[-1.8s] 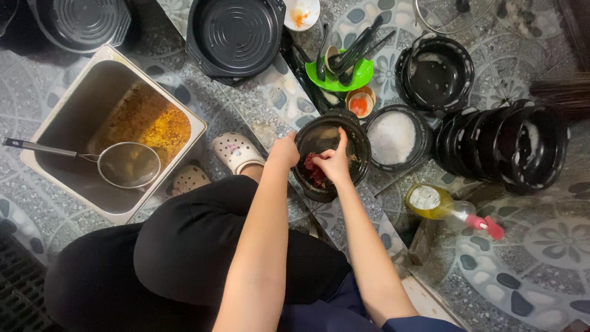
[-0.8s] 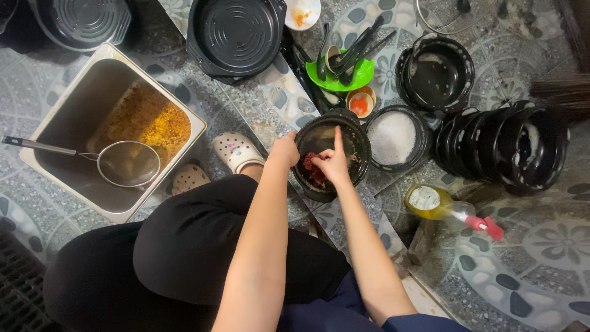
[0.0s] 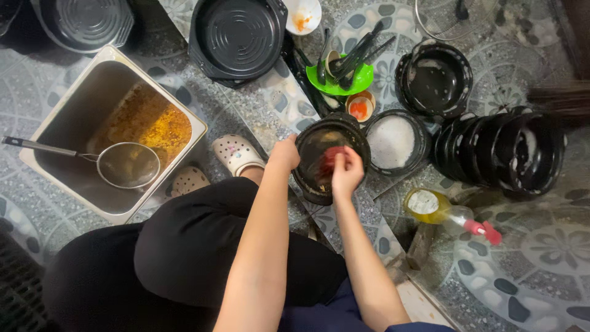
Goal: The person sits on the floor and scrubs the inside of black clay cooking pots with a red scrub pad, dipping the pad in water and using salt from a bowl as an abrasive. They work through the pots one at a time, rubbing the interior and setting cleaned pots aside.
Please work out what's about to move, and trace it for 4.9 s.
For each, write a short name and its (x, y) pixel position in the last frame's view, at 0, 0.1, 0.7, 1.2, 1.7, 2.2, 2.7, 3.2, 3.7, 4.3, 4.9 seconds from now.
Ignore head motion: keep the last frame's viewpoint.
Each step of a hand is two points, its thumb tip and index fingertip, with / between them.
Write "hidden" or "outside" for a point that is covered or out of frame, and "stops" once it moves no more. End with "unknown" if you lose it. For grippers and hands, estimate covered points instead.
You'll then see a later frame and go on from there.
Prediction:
red scrub pad: (331, 160) (342, 153) (334, 133) (326, 132) (343, 149) (340, 132) (343, 146) (336, 132) (339, 144) (321, 155) (304, 167)
right hand: (340, 151)/(347, 142) (348, 151)/(355, 145) (322, 142)/(325, 126) (320, 147)/(319, 132) (341, 161)/(346, 146) (334, 144)/(331, 124) (341, 162)/(344, 134) (335, 148)/(325, 123) (340, 156)/(339, 130) (308, 147)/(304, 143) (306, 169)/(306, 167)

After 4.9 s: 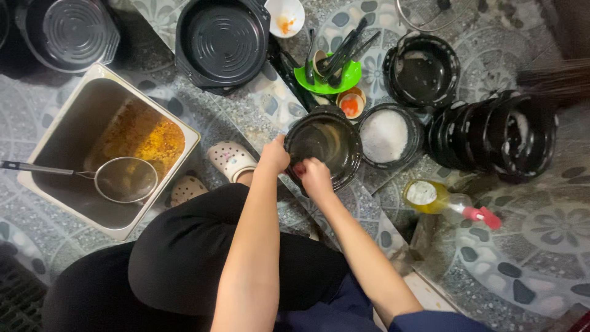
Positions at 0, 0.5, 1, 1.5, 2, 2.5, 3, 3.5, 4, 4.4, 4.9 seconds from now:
red scrub pad: (300, 168) (325, 129) (294, 163) (297, 178) hidden hidden hidden hidden (333, 31) (168, 19) (125, 30)
black clay pot with brown residue: (323, 150) (320, 154) (322, 152) (321, 149) (341, 134) (424, 75) (423, 72) (423, 71) (429, 68) stops
left hand: (287, 149)/(288, 132) (282, 156)/(283, 141) (286, 152)/(284, 137) (289, 147)/(282, 139) (319, 135)/(307, 118) (368, 128)/(365, 123) (344, 109)/(343, 96) (322, 121)/(312, 111) (284, 81)/(273, 77) (116, 50)/(102, 49) (92, 66)/(88, 74)
right hand: (302, 170)/(301, 168) (319, 143)/(324, 133) (297, 165)/(297, 158) (299, 183)/(302, 177) (321, 166)/(326, 158) (396, 102)/(403, 96) (409, 86)/(409, 82) (407, 76)/(416, 69) (323, 31)/(329, 26) (159, 24)/(161, 21) (106, 39)/(131, 39)

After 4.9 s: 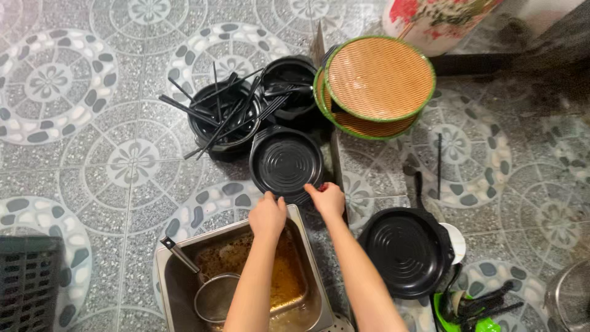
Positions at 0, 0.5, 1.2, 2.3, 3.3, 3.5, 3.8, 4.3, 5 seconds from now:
red scrub pad: (323, 188) (382, 203) (478, 265) hidden outside outside outside outside outside
black ridged shallow tray: (287, 164) (334, 183) (404, 251) stops
black clay pot: hidden (278, 161) (278, 161) (293, 166) outside outside outside outside outside
left hand: (282, 198)/(271, 198) (290, 190)/(283, 186) (360, 241)/(350, 231) (264, 188)/(258, 192) outside/(374, 318) outside outside outside outside
right hand: (306, 186)/(321, 194) (365, 201)/(368, 204) (460, 257)/(474, 265) (301, 192)/(299, 191) outside outside outside outside outside

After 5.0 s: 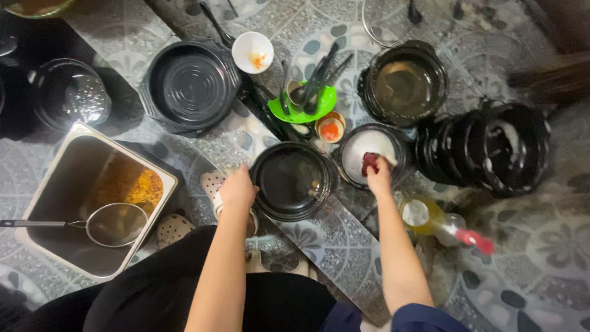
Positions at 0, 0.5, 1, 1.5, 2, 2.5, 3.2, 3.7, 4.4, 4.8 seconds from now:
red scrub pad: (370, 162) (362, 161) (358, 165) (288, 172) (291, 159) (267, 187) (288, 198) (263, 167) (263, 159) (309, 154)
left hand: (257, 189)/(244, 174) (256, 191)/(243, 175) (251, 181)/(247, 173) (251, 173)/(253, 168) (257, 175)/(253, 172) (251, 173)/(254, 171) (254, 175)/(256, 170) (255, 179)/(255, 166) (255, 181)/(251, 169) (249, 177)/(248, 171)
right hand: (367, 163)/(371, 155) (367, 146)/(367, 146) (371, 139)/(361, 148) (295, 200)/(284, 183) (292, 166)/(295, 158) (268, 192)/(264, 182) (289, 202)/(289, 199) (263, 170)/(263, 165) (268, 159)/(268, 156) (311, 153)/(315, 152)

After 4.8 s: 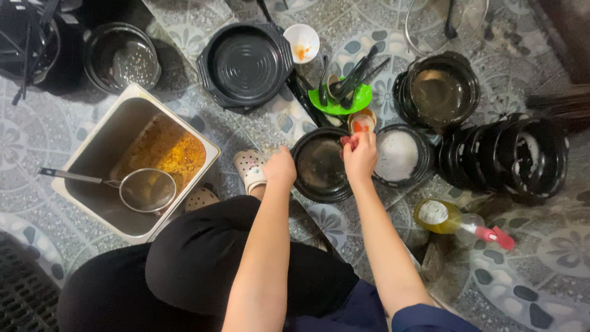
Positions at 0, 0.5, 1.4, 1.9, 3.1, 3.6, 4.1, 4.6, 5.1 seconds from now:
red scrub pad: (348, 143) (330, 158) (298, 187) (354, 176) (321, 195) (303, 191) (297, 182) (313, 191) (309, 151)
right hand: (350, 142)/(354, 141) (326, 131)/(326, 130) (299, 185)/(301, 180) (358, 188)/(354, 182) (327, 202)/(318, 196) (315, 194)/(303, 186) (304, 188)/(293, 169) (319, 197)/(313, 187) (306, 170)/(302, 155)

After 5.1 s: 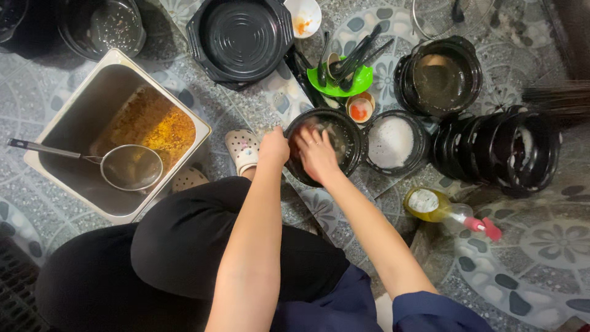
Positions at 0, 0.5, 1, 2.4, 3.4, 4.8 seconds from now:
red scrub pad: (305, 133) (328, 162) (299, 136) (321, 158) (315, 161) (298, 148)
right hand: (302, 153)/(298, 137) (332, 171)/(334, 162) (310, 144)/(302, 125) (320, 172)/(323, 155) (323, 168)/(322, 156) (298, 154)/(295, 142)

